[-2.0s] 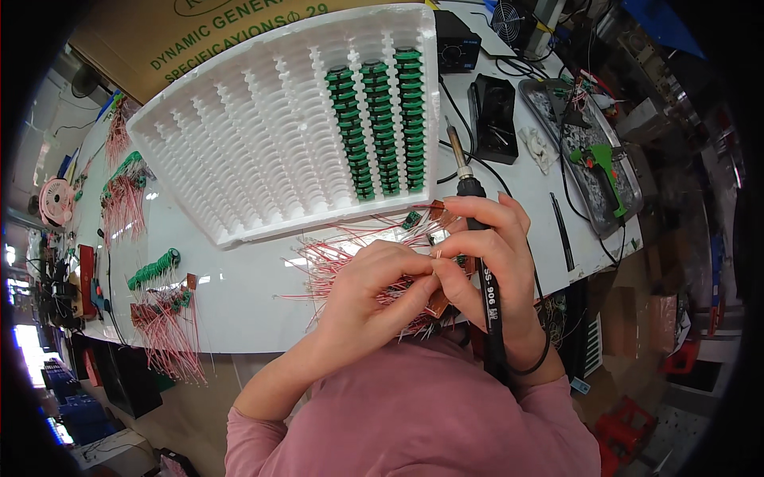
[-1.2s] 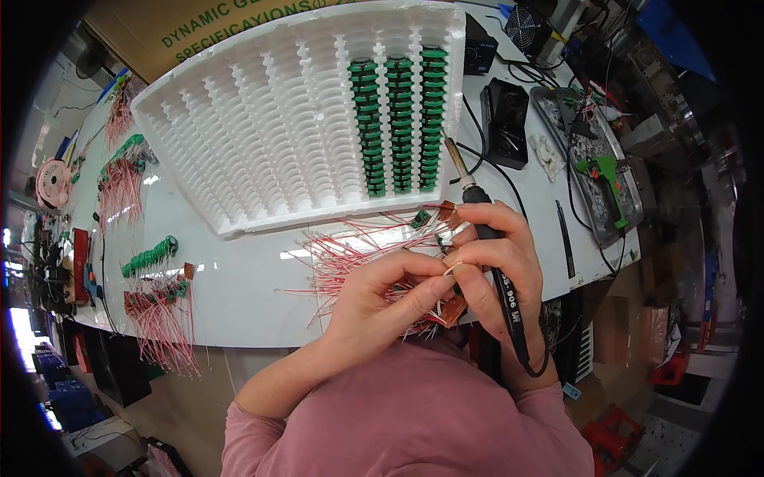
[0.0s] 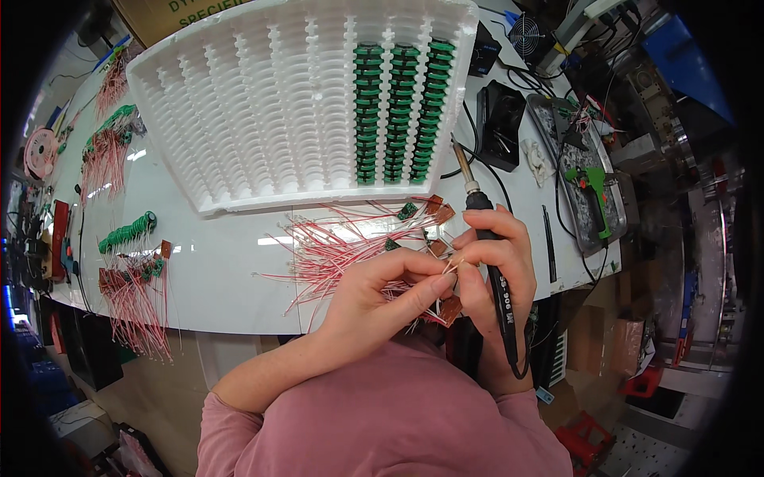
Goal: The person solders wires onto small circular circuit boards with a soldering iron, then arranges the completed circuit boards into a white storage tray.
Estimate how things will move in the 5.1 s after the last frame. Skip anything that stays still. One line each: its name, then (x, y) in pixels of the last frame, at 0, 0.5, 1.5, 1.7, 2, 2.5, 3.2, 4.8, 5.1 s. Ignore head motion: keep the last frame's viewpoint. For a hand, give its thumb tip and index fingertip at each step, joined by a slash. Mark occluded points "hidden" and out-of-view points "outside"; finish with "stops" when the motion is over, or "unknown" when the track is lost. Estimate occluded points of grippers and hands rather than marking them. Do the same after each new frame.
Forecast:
black soldering iron: (487, 236) (545, 210) outside outside outside outside outside outside hidden
circuit board with red and white wires: (442, 304) (300, 307) (359, 76) (368, 74) (373, 71) (372, 76) (381, 73) stops
left hand: (439, 282)/(445, 273) (302, 290)/(302, 285) (349, 45)/(359, 56) (351, 45)/(364, 55) (353, 40)/(361, 49) (349, 45)/(357, 54) (353, 42)/(360, 55) stops
right hand: (459, 271)/(465, 259) (557, 227)/(562, 214) outside outside outside outside outside outside unknown

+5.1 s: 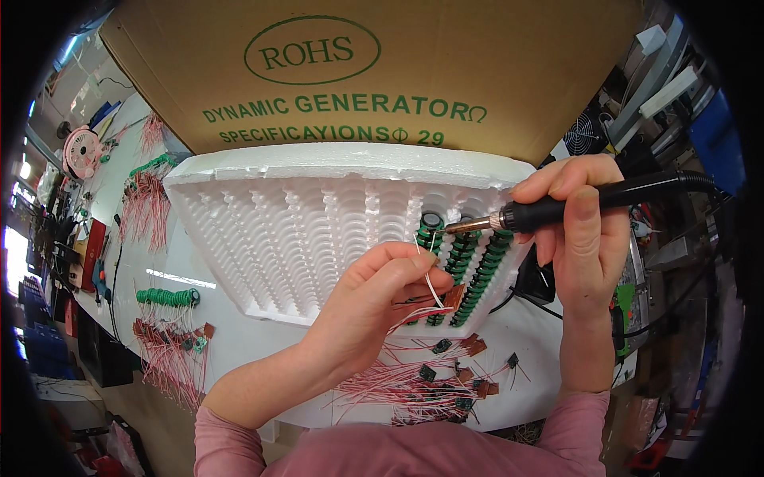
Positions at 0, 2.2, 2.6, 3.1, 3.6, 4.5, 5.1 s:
black soldering iron: hidden (563, 206) (565, 207) (565, 202) (551, 194) (532, 195) (532, 197)
circuit board with red and white wires: (444, 302) hidden (444, 305) (446, 304) (438, 299) (426, 301) (429, 303)

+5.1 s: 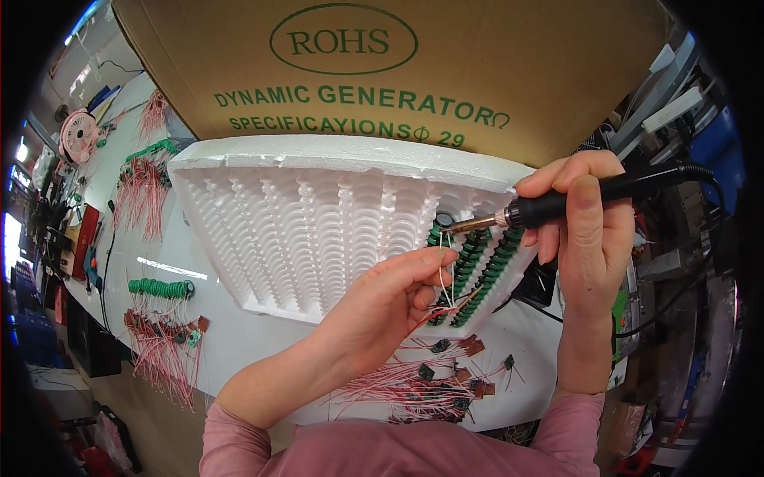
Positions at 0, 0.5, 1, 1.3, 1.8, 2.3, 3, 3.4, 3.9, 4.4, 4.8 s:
black soldering iron: (559, 204) (569, 204) (582, 208) (602, 223) (617, 223) (592, 226) (609, 369) (547, 432) (535, 436) (510, 452) (506, 446)
circuit board with red and white wires: (452, 302) (456, 301) (468, 297) (467, 300) (443, 309) (257, 417) (191, 340) (199, 339) stops
round green speaker board: (444, 223) (444, 223) (444, 223) (444, 223) (443, 234) (339, 342) hidden hidden hidden hidden hidden
circuit board with red and white wires: hidden hidden hidden hidden hidden hidden hidden (426, 391) (423, 388) (470, 446) (466, 441)
left hand: (435, 254)/(452, 260) (438, 256)/(455, 259) (436, 276)/(445, 271) (462, 278)/(462, 282) (455, 285)/(464, 293) (265, 422)/(289, 432) (186, 339)/(175, 333) (405, 397)/(412, 386) (414, 400)/(421, 381) (456, 457)/(468, 417) (447, 452)/(464, 417)
right hand: (585, 178)/(565, 178) (596, 178)/(574, 174) (620, 182)/(588, 183) (641, 198)/(604, 201) (655, 201)/(616, 203) (631, 205)/(590, 199) (651, 394)/(638, 378) (558, 466)/(557, 435) (507, 455)/(518, 441) (473, 456)/(491, 446) (480, 450)/(485, 443)

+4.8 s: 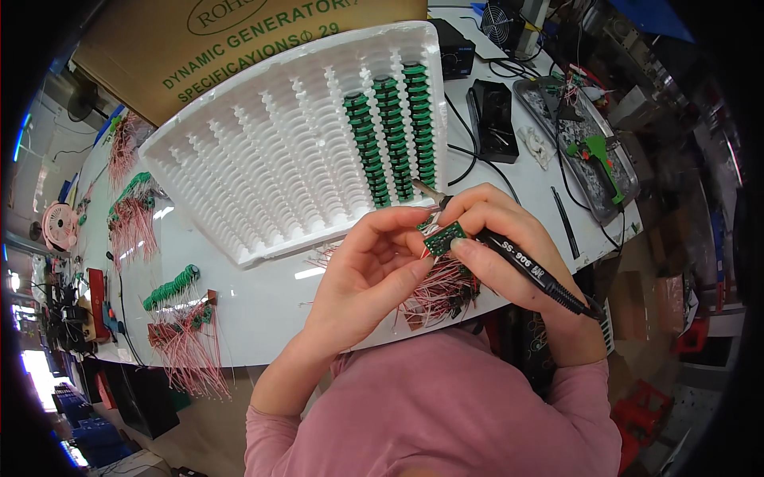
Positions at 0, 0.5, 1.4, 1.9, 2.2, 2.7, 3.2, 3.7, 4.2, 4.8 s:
black soldering iron: (489, 236) (485, 218) (494, 196) (507, 195) (536, 174) (507, 209) (506, 205) (514, 201) (528, 184) (509, 197)
circuit board with red and white wires: (439, 243) (416, 255) (441, 239) (454, 253) (452, 255) (455, 254) (447, 250) (437, 259) (436, 262) (436, 254)
left hand: (425, 265)/(420, 213) (403, 260)/(415, 247) (439, 246)/(448, 232) (450, 263)/(453, 255) (448, 260)/(460, 256) (451, 259)/(458, 251) (443, 255)/(447, 247) (438, 256)/(443, 257) (438, 258)/(443, 259) (437, 249)/(443, 253)
right hand: (462, 250)/(463, 239) (458, 263)/(455, 243) (459, 230)/(461, 207) (488, 217)/(489, 208) (509, 214)/(511, 191) (489, 243)/(486, 229) (490, 233)/(485, 223) (489, 241)/(476, 229) (501, 222)/(496, 210) (483, 230)/(472, 222)

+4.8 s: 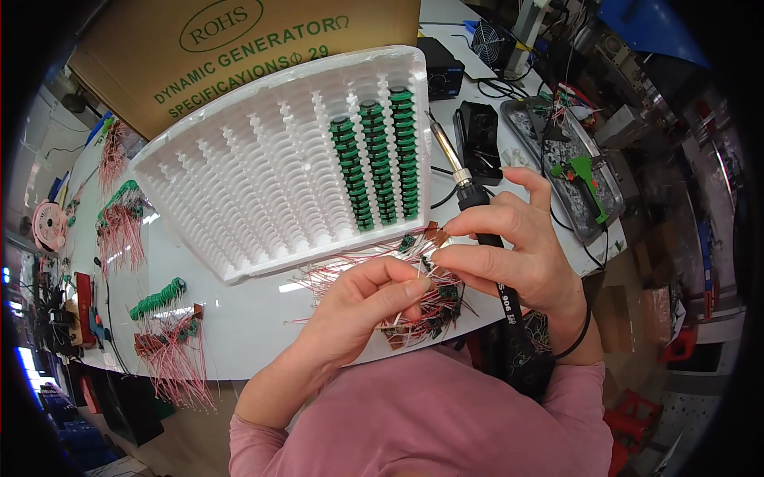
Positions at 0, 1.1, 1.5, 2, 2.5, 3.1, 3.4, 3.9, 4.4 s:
black soldering iron: (487, 233) (470, 235) (465, 242) (484, 219) (465, 234) (466, 237) (465, 236) (462, 243) (450, 201)
circuit board with red and white wires: (414, 286) (414, 290) (413, 292) (412, 289) (416, 289) (416, 290) (416, 289) (419, 283) (413, 250)
left hand: (415, 281)/(421, 284) (419, 290)/(421, 290) (420, 288)/(423, 291) (416, 285)/(419, 287) (421, 286)/(424, 286) (421, 288)/(426, 288) (421, 288)/(426, 288) (420, 278)/(427, 274) (407, 254)/(415, 250)
right hand: (461, 263)/(449, 258) (462, 267)/(436, 264) (453, 272)/(442, 261) (462, 251)/(453, 241) (458, 264)/(439, 252) (460, 263)/(448, 258) (461, 251)/(450, 248) (441, 268)/(442, 251) (433, 237)/(432, 221)

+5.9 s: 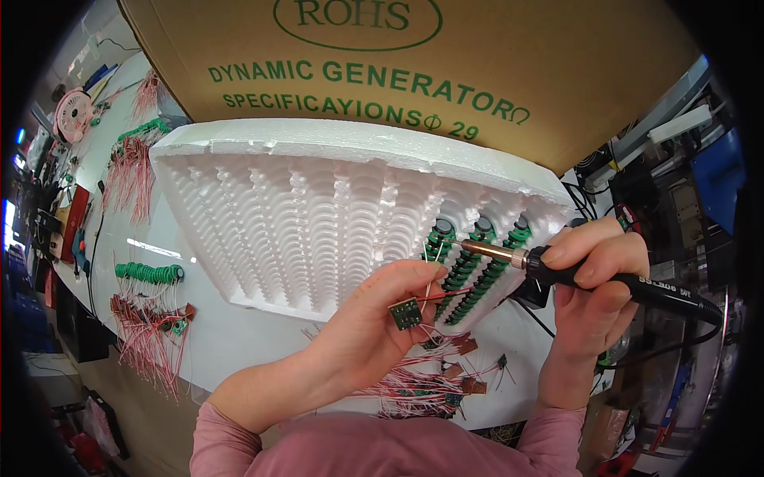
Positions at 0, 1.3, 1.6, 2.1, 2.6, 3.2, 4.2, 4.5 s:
black soldering iron: (568, 272) (563, 264) (565, 265) (568, 256) (568, 241) (571, 244) (576, 238) (578, 240)
right hand: (628, 308)/(581, 268) (616, 285)/(577, 252) (614, 280)/(577, 252) (605, 258)/(575, 241) (582, 237)/(573, 221) (578, 230)/(569, 223) (581, 227)/(582, 218) (593, 228)/(588, 218)

